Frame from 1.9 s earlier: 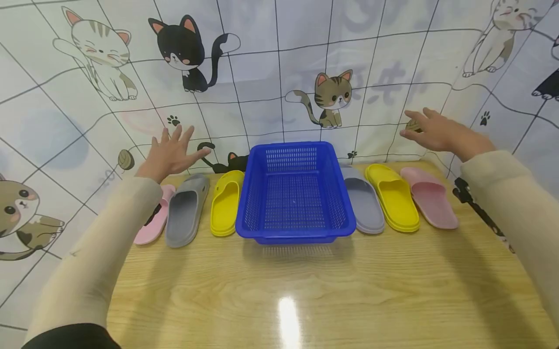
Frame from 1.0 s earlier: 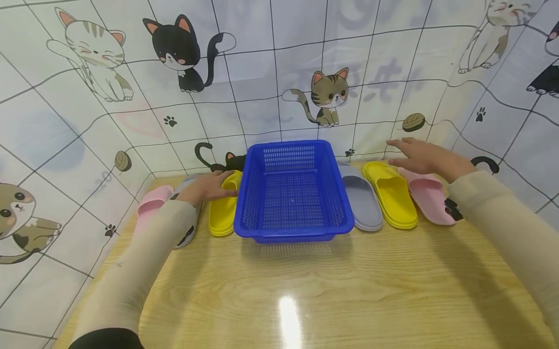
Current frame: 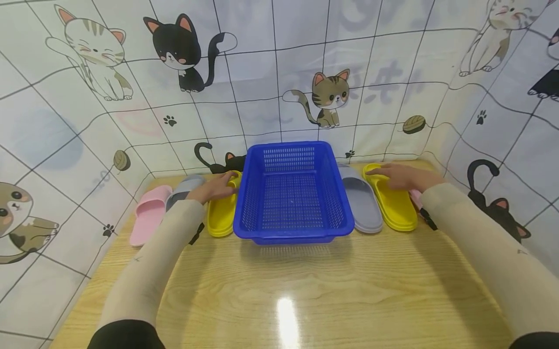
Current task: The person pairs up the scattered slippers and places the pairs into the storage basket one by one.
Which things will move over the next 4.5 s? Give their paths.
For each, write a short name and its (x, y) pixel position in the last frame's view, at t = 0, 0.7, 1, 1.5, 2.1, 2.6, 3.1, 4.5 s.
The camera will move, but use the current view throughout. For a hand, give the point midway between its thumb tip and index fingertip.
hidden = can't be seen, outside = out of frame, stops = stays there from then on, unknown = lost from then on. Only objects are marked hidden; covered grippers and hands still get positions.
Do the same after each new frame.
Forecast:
yellow slipper: (224, 204) (222, 201) (220, 197) (211, 188) (209, 171) (237, 160) (265, 153) (280, 153)
yellow slipper: (393, 199) (393, 199) (396, 192) (394, 176) (376, 161) (362, 163) (345, 160) (340, 160)
left hand: (242, 182) (236, 177) (232, 172) (215, 159) (203, 142) (220, 133) (247, 134) (260, 149)
right hand: (379, 179) (377, 177) (383, 169) (393, 147) (391, 134) (376, 135) (363, 140) (359, 144)

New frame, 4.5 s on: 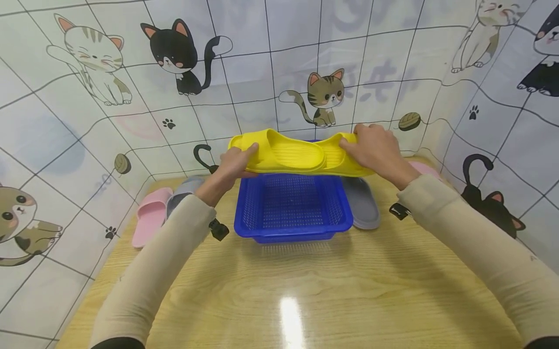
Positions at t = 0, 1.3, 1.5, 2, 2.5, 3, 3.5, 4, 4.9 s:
yellow slipper: (277, 152) (291, 150) (287, 146) (293, 150) (293, 163) (295, 163) (292, 154) stops
yellow slipper: (335, 158) (327, 167) (324, 163) (324, 167) (324, 169) (323, 167) (323, 160) (323, 157) (327, 160)
left hand: (257, 149) (278, 148) (274, 145) (269, 137) (285, 163) (292, 159) (292, 153) (289, 152) (259, 178)
right hand: (354, 142) (341, 147) (332, 147) (338, 161) (332, 164) (329, 164) (327, 157) (326, 153) (335, 154)

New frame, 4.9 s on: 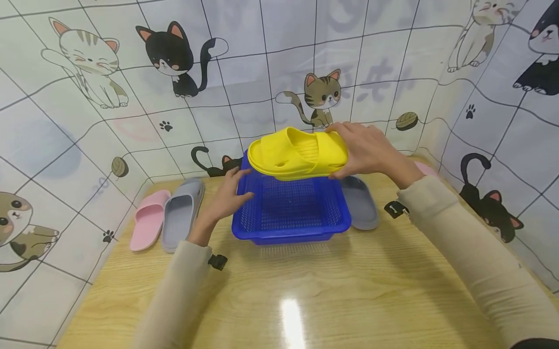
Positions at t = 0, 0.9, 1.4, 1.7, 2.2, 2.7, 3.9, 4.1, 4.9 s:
yellow slipper: (289, 153) (291, 155) (291, 159) (288, 161) (288, 163) (285, 163) stops
yellow slipper: (324, 161) (320, 161) (316, 162) (313, 163) (312, 164) (309, 163) (305, 167) (304, 166) (308, 162)
left hand: (256, 180) (253, 195) stops
right hand: (332, 154) (327, 154) (322, 155) (319, 157) (317, 160) (314, 161) (311, 164) (310, 163) (318, 157)

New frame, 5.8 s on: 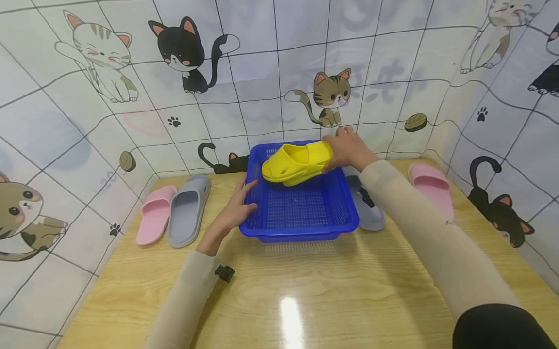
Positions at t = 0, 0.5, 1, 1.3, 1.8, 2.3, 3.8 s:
left hand: (259, 193) (259, 193) (259, 192) (259, 193) (260, 192) (264, 187) (205, 184)
right hand: (327, 155) (326, 156) (327, 155) (327, 151) (324, 146) (333, 149) (359, 157)

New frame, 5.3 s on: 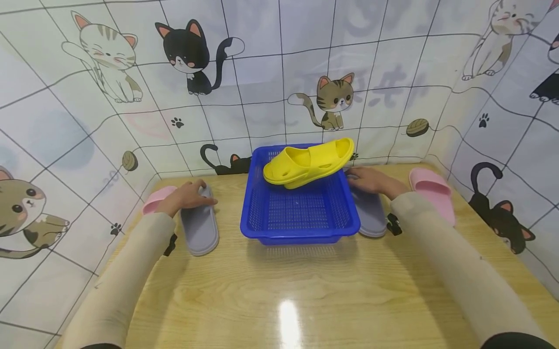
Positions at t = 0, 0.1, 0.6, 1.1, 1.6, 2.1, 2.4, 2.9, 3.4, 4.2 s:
gray slipper: (199, 218) (199, 218) (197, 220) (197, 220) (198, 220) (198, 220) (203, 219) (206, 209) (207, 205) (195, 188)
gray slipper: (368, 205) (368, 206) (366, 207) (367, 208) (367, 209) (366, 210) (365, 209) (370, 198) (379, 191) (393, 174)
left hand: (214, 194) (213, 193) (213, 194) (209, 193) (199, 199) (198, 210) (203, 213) (203, 204) (204, 199) (188, 186)
right hand: (350, 176) (349, 177) (351, 180) (356, 180) (372, 191) (368, 200) (368, 195) (378, 186) (389, 177) (405, 164)

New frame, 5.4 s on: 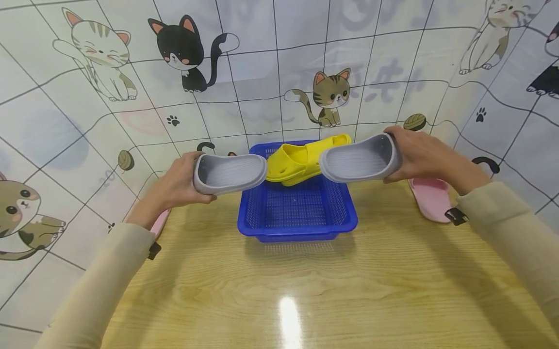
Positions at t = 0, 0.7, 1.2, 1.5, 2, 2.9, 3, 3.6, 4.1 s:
gray slipper: (220, 174) (245, 172) (254, 178) (254, 179) (257, 178) (262, 181) (262, 181) (264, 181) (267, 181)
gray slipper: (369, 159) (352, 164) (348, 172) (347, 174) (346, 175) (340, 176) (340, 176) (337, 177) (336, 178)
left hand: (213, 177) (235, 175) (242, 179) (239, 182) (241, 180) (246, 183) (246, 183) stops
right hand: (387, 158) (372, 164) (367, 173) (366, 175) (364, 176) (360, 176) (359, 176) (357, 178) (354, 179)

